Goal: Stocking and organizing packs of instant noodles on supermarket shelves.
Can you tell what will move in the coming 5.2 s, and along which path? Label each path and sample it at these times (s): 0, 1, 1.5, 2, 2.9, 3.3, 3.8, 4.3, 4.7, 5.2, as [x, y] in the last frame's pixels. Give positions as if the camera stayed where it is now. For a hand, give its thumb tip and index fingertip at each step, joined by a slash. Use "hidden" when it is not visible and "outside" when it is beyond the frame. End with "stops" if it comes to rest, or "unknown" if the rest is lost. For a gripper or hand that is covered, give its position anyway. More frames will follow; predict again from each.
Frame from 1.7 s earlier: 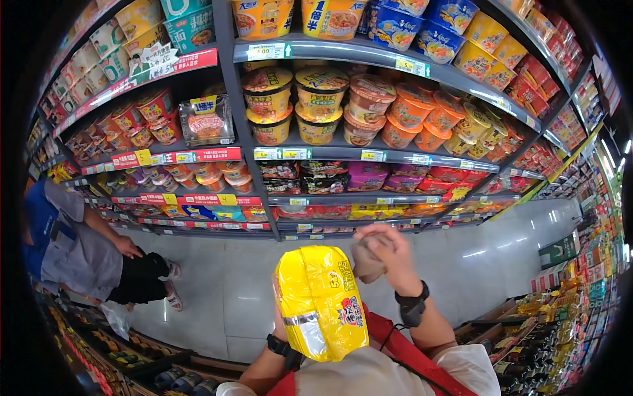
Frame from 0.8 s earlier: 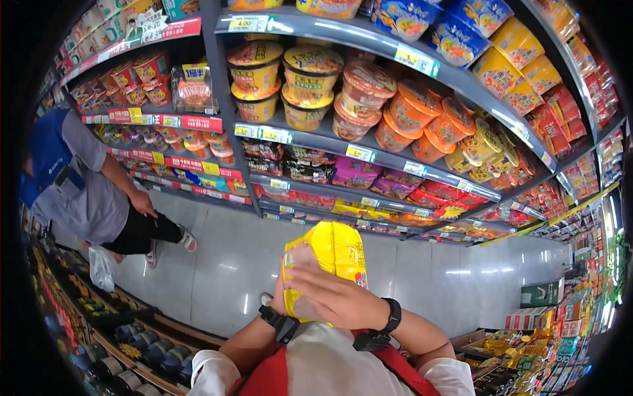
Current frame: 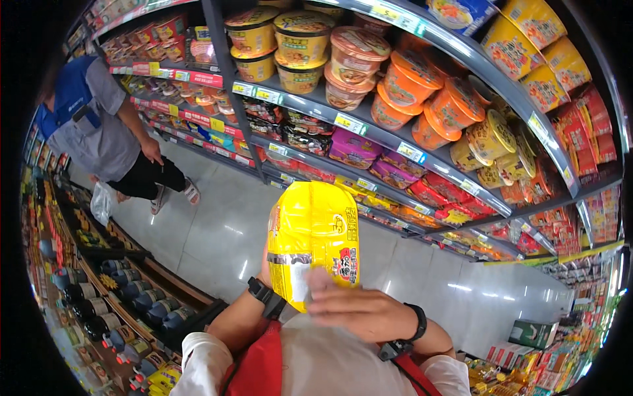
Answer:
yellow instant noodle multipack: [314, 245] [268, 240] [231, 184] [260, 198] [255, 166] [245, 163] [225, 179] [279, 240] [310, 271] [345, 287]
grey cleaning cloth: [320, 283] [319, 189] [287, 158] [245, 118] [218, 216] [295, 203] hidden hidden hidden hidden
left hand: [283, 219]/[322, 217] [229, 209]/[262, 206] unknown
right hand: [344, 309]/[326, 303] [320, 182]/[311, 174] [263, 215]/[268, 194] [252, 130]/[245, 109] [227, 236]/[214, 223] [291, 223]/[280, 209] [251, 202]/[262, 175] [325, 198]/[306, 190] [351, 249]/[341, 243] [384, 266]/[367, 262]

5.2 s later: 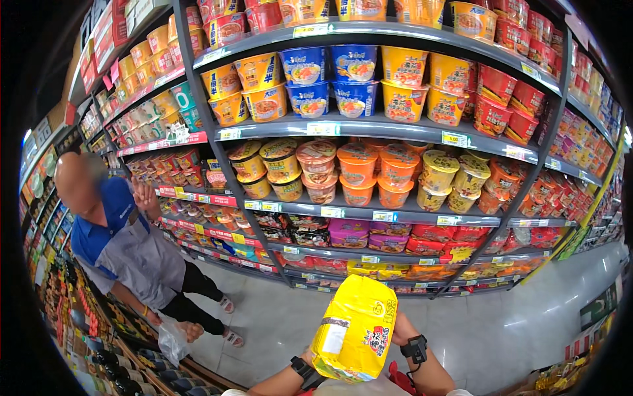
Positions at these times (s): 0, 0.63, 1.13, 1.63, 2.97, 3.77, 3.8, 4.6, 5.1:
yellow instant noodle multipack: [355, 329] [367, 329] [344, 351] [353, 327] [375, 284] hidden hidden [387, 273] [387, 273]
grey cleaning cloth: hidden hidden [378, 367] hidden [372, 296] [384, 272] [382, 274] [406, 276] [408, 277]
left hand: [328, 321]/[353, 321] [321, 321]/[352, 327] [307, 332]/[319, 336] [326, 318]/[340, 323] [353, 274]/[351, 272] [356, 253]/[356, 252] [355, 254]/[355, 253] [351, 370]/[353, 372] [368, 386]/[371, 387]
right hand: [385, 306]/[371, 308] [403, 320]/[390, 316] [380, 331]/[365, 332] [371, 319]/[361, 320] [375, 288]/[378, 284] [389, 264]/[390, 260] [388, 264]/[388, 261] [405, 271]/[406, 266] [389, 266]/[391, 263]

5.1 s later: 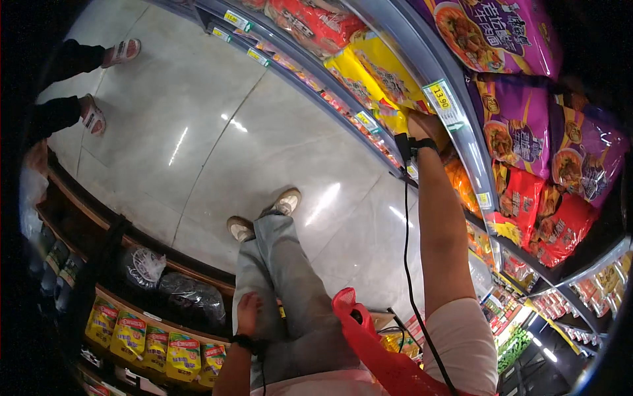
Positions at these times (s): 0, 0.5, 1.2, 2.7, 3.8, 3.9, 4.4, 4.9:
grey cleaning cloth: [421, 159] [420, 162] [397, 345] [409, 319] [425, 199] [441, 202] [426, 198] [429, 210]
orange instant noodle multipack: [461, 185] [461, 185] [461, 185] [461, 185] [461, 185] [459, 191] [447, 182] [458, 197]
left hand: [253, 297]/[256, 294] [237, 300]/[240, 296] outside [326, 335]/[331, 333] [305, 331]/[305, 330] [303, 332]/[303, 331] [317, 318]/[314, 316] [447, 177]/[439, 161]
right hand: [413, 114]/[415, 109] [406, 174]/[407, 162] [392, 347]/[396, 341] [411, 316]/[410, 312] [436, 198]/[439, 188] [438, 197]/[441, 193] [435, 192]/[434, 185] [447, 196]/[445, 190]

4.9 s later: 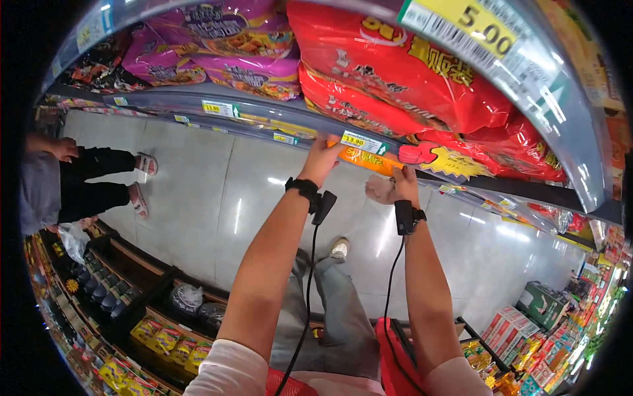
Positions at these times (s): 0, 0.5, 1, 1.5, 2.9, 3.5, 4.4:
grey cleaning cloth: [380, 189] [370, 237] [348, 338] hidden hidden hidden hidden
orange instant noodle multipack: [366, 158] [354, 193] [280, 351] hidden hidden hidden hidden
left hand: [341, 145]/[333, 136] [333, 200]/[325, 193] [270, 334]/[259, 311] unknown
right hand: [393, 166]/[393, 161] [378, 216]/[379, 197] [360, 304]/[349, 286] unknown

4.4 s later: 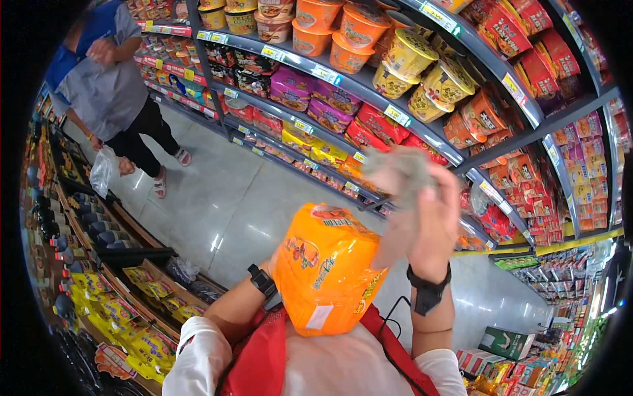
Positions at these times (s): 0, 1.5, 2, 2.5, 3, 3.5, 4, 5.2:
grey cleaning cloth: [398, 190] [418, 221] [318, 197] [353, 266] [368, 250] [380, 236] hidden hidden
orange instant noodle multipack: [328, 269] [336, 234] [338, 241] [334, 220] [328, 194] [333, 221] [338, 246] [422, 258]
right hand: [415, 193]/[405, 174] [411, 241]/[427, 208] [315, 233]/[314, 211] [312, 296]/[305, 281] [340, 273]/[323, 263] [385, 242]/[389, 223] [381, 239]/[360, 234] [446, 239]/[428, 239]

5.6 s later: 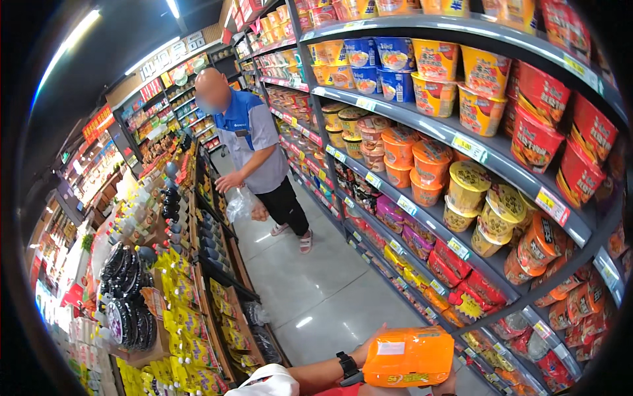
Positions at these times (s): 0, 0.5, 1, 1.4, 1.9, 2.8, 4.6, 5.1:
grey cleaning cloth: hidden hidden hidden hidden [434, 365] [437, 320] [438, 338] [443, 369]
orange instant noodle multipack: [408, 357] [395, 339] [401, 344] [412, 334] [428, 342] [441, 301] stops
left hand: [386, 326]/[405, 335] [366, 310]/[384, 318] [385, 318]/[403, 327] [396, 313]/[409, 322] [418, 322]/[425, 325] [434, 282]/[436, 286] [407, 311]/[408, 304] [373, 360]/[374, 358]
right hand: [450, 353]/[435, 351] [430, 334]/[417, 334] [434, 332]/[423, 332] [439, 326]/[431, 327] [444, 344]/[435, 344] [454, 306]/[447, 305] [445, 326]/[444, 327] [445, 368]/[456, 360]

